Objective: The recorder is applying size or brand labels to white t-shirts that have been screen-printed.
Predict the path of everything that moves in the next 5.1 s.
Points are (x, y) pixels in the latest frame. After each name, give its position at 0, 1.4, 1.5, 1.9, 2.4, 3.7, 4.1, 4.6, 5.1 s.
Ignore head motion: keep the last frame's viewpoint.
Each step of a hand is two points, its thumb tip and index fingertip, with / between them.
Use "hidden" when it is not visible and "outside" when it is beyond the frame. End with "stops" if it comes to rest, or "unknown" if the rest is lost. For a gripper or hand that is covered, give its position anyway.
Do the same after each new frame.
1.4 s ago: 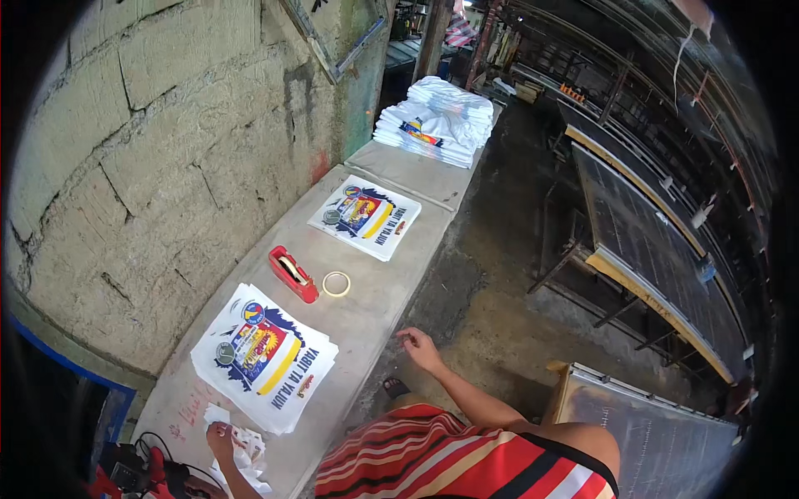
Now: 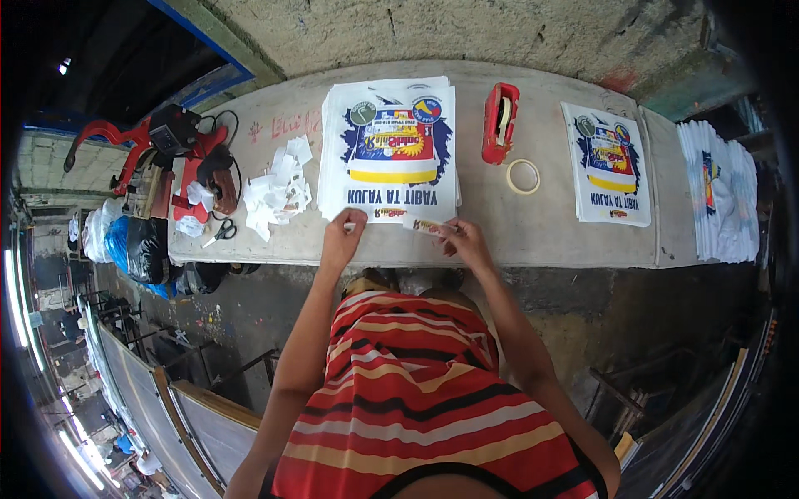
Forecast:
red tape dispenser: (501, 122) (501, 122) (501, 122) (501, 122) (501, 122) (471, 164) stops
small logo label: (429, 227) (393, 195) stops
left hand: (365, 219)/(364, 218) (379, 192)/(370, 182) (378, 188)/(369, 182) (377, 193)/(369, 186) (378, 194)/(375, 182) (406, 236)/(403, 197) stops
right hand: (439, 229)/(438, 231) (410, 193)/(417, 197) (412, 189)/(417, 194) (410, 193)/(416, 194) (411, 192)/(417, 191) (468, 201)/(480, 191) (567, 199)/(586, 187) (570, 174)/(577, 160) (567, 172)/(565, 161)

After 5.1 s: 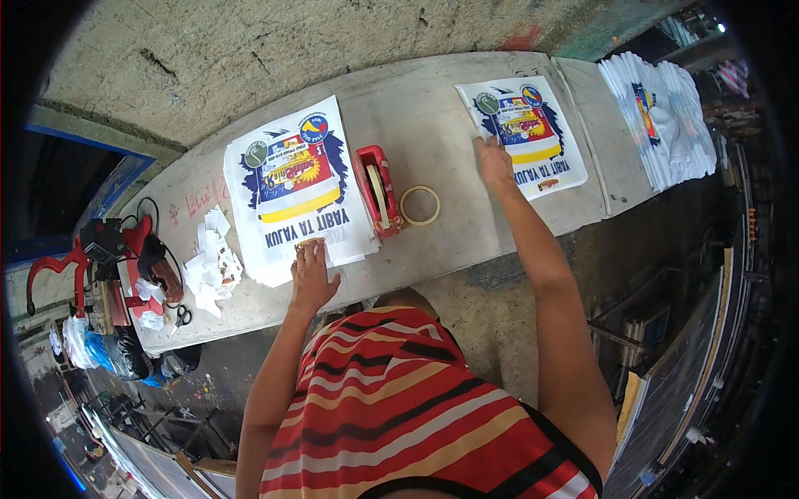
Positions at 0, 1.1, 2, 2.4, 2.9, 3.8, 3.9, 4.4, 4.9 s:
roll of masking tape: (419, 205) (395, 93) (367, 92) stops
thin stack of printed sheets: (523, 133) (471, 153) stops
strip of tape: hidden hidden hidden hidden (401, 211) (335, 233) (332, 233) (333, 226) hidden
left hand: (337, 277)/(319, 240) (340, 277)/(321, 241) (333, 273)/(322, 241) (319, 251)/(326, 237) (323, 265)/(326, 240) (327, 267)/(327, 239) (328, 266)/(328, 239) (326, 267)/(328, 239) (337, 268)/(330, 239)
right hand: (485, 153)/(481, 143) (410, 89)/(425, 94) (401, 213)/(406, 210) (400, 212)/(401, 212) (405, 225)/(418, 213) (344, 236)/(346, 236) (340, 235)/(341, 235) (337, 231)/(331, 219) (366, 209)/(374, 202)

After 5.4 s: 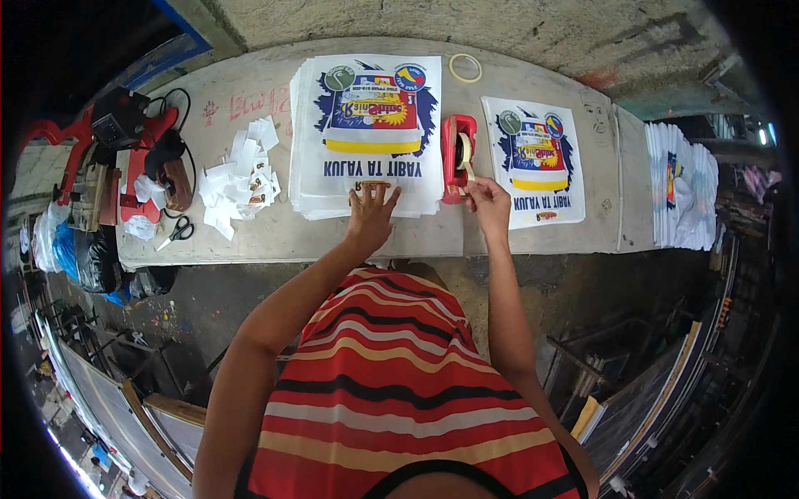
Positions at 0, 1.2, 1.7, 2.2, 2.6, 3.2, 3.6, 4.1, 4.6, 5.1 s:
white printed transfer sheet: (373, 122) (373, 122) (373, 122) (373, 122) (373, 122) (373, 122) (367, 135) (351, 155) (326, 129) (516, 122)
small logo label: (372, 186) (372, 186) hidden hidden hidden hidden (373, 196) (352, 222) hidden hidden
strip of tape: (469, 176) (391, 173) (350, 170) (356, 183) (354, 177) (356, 174) hidden hidden hidden hidden
left hand: (391, 225)/(397, 188) (401, 219)/(400, 186) (402, 212)/(399, 181) (402, 217)/(400, 184) (407, 221)/(398, 184) (404, 220)/(402, 185) (392, 225)/(393, 192) (301, 220)/(279, 211) (297, 167)/(289, 164) (556, 168)/(548, 165)
right hand: (469, 185)/(470, 181) (393, 179)/(393, 174) (349, 184)/(356, 166) (357, 182)/(360, 180) (355, 179)/(345, 156) (357, 184)/(359, 167) (405, 152)/(414, 136) (406, 170)/(426, 151) (429, 218)/(428, 208) (565, 161)/(556, 147)

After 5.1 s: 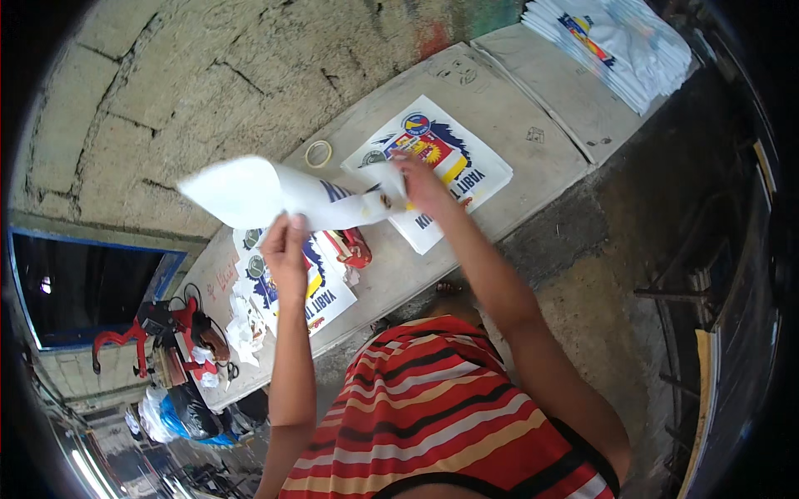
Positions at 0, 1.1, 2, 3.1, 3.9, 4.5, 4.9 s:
white printed transfer sheet: (293, 197) (420, 173) (410, 191) stops
white printed transfer sheet: (306, 284) (306, 284) (287, 282) (271, 262) (277, 246) stops
small logo label: hidden (462, 206) (454, 243) stops
small logo label: hidden hidden hidden hidden (258, 303) (297, 288) (298, 287)
left hand: (296, 217)/(305, 215) (414, 245)/(394, 237) (293, 323)/(274, 326) (262, 316)/(258, 314) (255, 312)/(257, 310) (294, 290)/(292, 291) (291, 292)/(287, 292)
right hand: (400, 159)/(392, 154) (487, 169)/(494, 152) (407, 250)/(410, 237) (328, 298)/(323, 284) (311, 270)/(304, 255) (310, 279)/(319, 275) (312, 279)/(319, 274)

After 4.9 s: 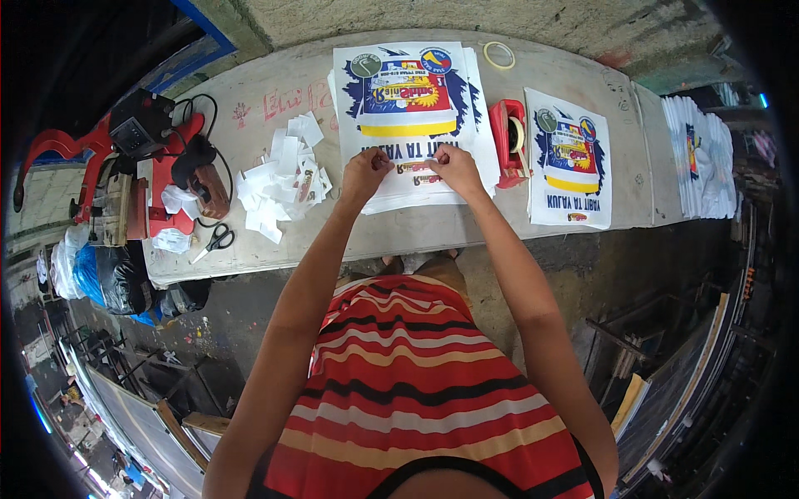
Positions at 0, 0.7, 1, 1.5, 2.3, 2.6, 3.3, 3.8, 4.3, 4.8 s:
strip of tape: hidden hidden hidden (520, 158) (523, 171) (526, 170) (519, 190) (443, 164) (433, 164) hidden
left hand: (392, 166)/(383, 163) (387, 168)/(385, 166) (429, 205)/(425, 172) (433, 204)/(425, 166) (423, 204)/(426, 168) stops
right hand: (428, 165)/(438, 164) (425, 166)/(439, 162) (431, 166)/(449, 161) (525, 163)/(530, 163) (525, 180)/(534, 174) (530, 180)/(536, 173) (516, 193)/(522, 186) (447, 169)/(447, 158) (440, 171)/(435, 156) (450, 170)/(467, 156)

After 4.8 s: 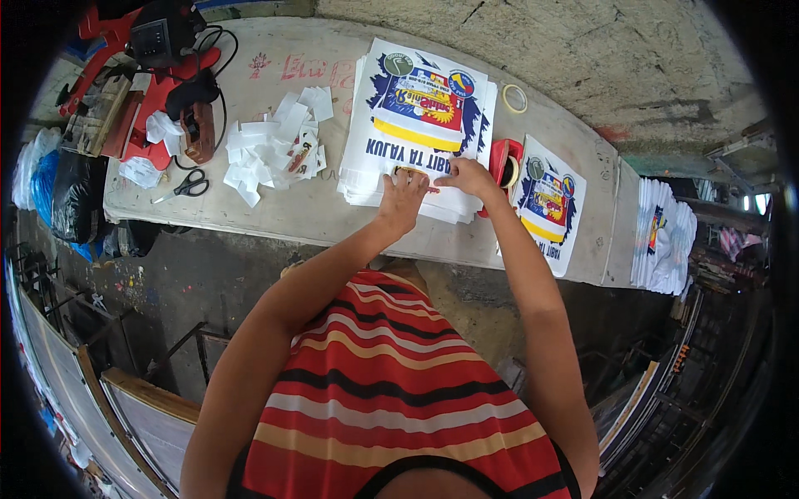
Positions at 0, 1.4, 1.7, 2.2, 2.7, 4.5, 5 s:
white printed transfer sheet: (419, 109) (419, 109) (419, 109) (419, 109) (419, 109) (422, 151) (518, 211)
small logo label: (411, 172) (411, 172) (411, 172) (411, 172) hidden (405, 209) (542, 259)
strip of tape: hidden (505, 200) (506, 231) (440, 174) (390, 165) hidden hidden
right hand: (438, 186)/(458, 178) (503, 214)/(514, 214) (506, 225)/(513, 223) (439, 173)/(439, 170) (387, 170)/(392, 162) (456, 215)/(452, 211) (579, 234)/(580, 231)

